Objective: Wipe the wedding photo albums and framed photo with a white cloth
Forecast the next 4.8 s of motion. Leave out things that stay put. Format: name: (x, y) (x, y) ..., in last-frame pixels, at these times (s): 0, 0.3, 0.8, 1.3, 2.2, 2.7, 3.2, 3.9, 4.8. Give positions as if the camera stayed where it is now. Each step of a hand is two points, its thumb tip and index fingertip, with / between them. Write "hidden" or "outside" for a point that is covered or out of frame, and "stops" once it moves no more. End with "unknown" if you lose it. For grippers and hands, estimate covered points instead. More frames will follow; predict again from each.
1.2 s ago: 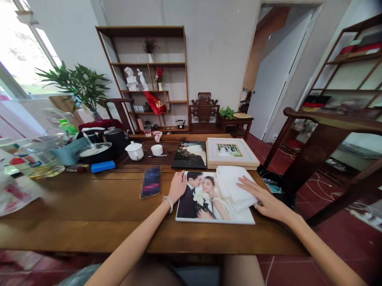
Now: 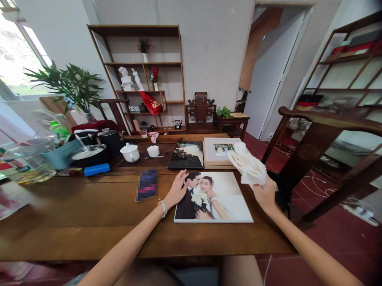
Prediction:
white cloth: (247, 164) (233, 173) (227, 180) (225, 181) (230, 193) (225, 189) (229, 206) (223, 181) (217, 179)
left hand: (188, 182)/(191, 175) (191, 190)/(194, 179) (193, 191)/(192, 178) (193, 190)/(195, 179) (191, 189)/(195, 179) (194, 192)/(195, 180) stops
right hand: (255, 180)/(251, 169) (244, 188)/(237, 175) (240, 193)/(230, 177) (236, 191)/(226, 179) (238, 211)/(219, 190) (232, 202)/(219, 185) (230, 226)/(215, 200) (224, 195)/(215, 178) (214, 189)/(207, 173)

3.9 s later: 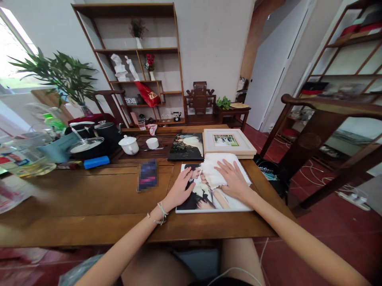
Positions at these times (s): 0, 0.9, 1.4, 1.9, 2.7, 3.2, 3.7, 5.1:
white cloth: (223, 171) (217, 169) (222, 191) (218, 172) (215, 169) (216, 202) (209, 208) (222, 200)
left hand: (195, 184)/(196, 171) (193, 182)/(196, 172) (193, 182)/(195, 171) (193, 182)/(195, 171) (193, 182)/(195, 171) (190, 178)/(195, 172) stops
right hand: (223, 184)/(214, 168) (214, 178)/(207, 163) (225, 209)/(210, 188) (215, 184)/(206, 167) (210, 180)/(204, 164) (204, 224)/(198, 195) (192, 231)/(191, 200) (215, 220)/(205, 191)

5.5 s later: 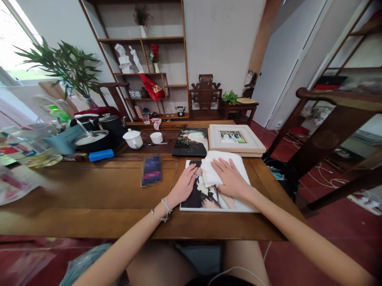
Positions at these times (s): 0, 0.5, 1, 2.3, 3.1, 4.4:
white cloth: (223, 169) (227, 203) (229, 166) (246, 212) (234, 170) (223, 183)
right hand: (219, 184)/(211, 164) (226, 227)/(207, 194) (222, 175)/(217, 159) (257, 242)/(226, 203) (227, 183)/(219, 165) (217, 203)/(208, 180)

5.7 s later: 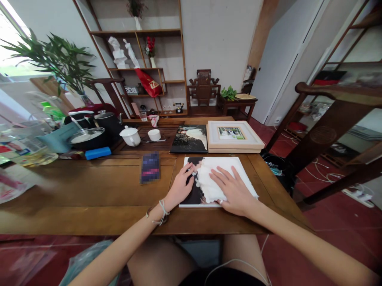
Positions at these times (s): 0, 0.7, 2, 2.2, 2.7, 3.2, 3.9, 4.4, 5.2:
white cloth: (223, 180) (221, 186) (215, 184) (216, 203) (213, 160) (211, 156) (235, 164) (228, 183) (225, 192)
right hand: (219, 198)/(209, 176) (216, 206)/(206, 181) (198, 202)/(200, 176) (196, 225)/(197, 191) (201, 162)/(207, 165) (204, 157)/(210, 162) (226, 172)/(224, 163) (222, 201)/(213, 180) (217, 214)/(206, 188)

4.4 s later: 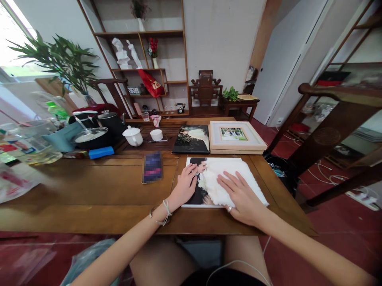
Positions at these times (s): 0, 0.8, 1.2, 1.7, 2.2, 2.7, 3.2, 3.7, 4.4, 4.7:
white cloth: (230, 184) (228, 192) (223, 167) (225, 182) (233, 164) (231, 188) (225, 164) (229, 188) (246, 188) (228, 178)
right hand: (224, 202)/(216, 181) (220, 214)/(209, 188) (213, 179)/(210, 163) (218, 201)/(209, 179) (225, 177)/(220, 161) (220, 207)/(212, 183) (213, 176)/(211, 160) (224, 208)/(212, 185) (238, 205)/(225, 182) (224, 195)/(214, 175)

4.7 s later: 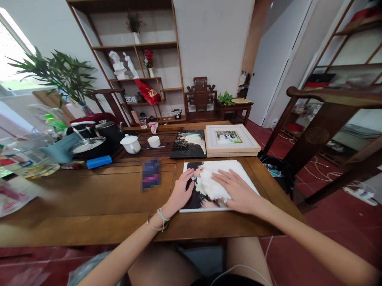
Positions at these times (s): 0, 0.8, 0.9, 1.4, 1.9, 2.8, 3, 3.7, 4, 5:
white cloth: (224, 180) (232, 199) (225, 184) (219, 181) (217, 193) (203, 161) (203, 160) (235, 178) (226, 189) (228, 177)
right hand: (221, 198)/(211, 178) (218, 217)/(211, 192) (214, 199)/(210, 180) (202, 196)/(204, 178) (200, 211)/(200, 189) (190, 165)/(198, 166) (191, 166)/(197, 165) (222, 192)/(220, 177) (224, 209)/(214, 187) (225, 195)/(216, 172)

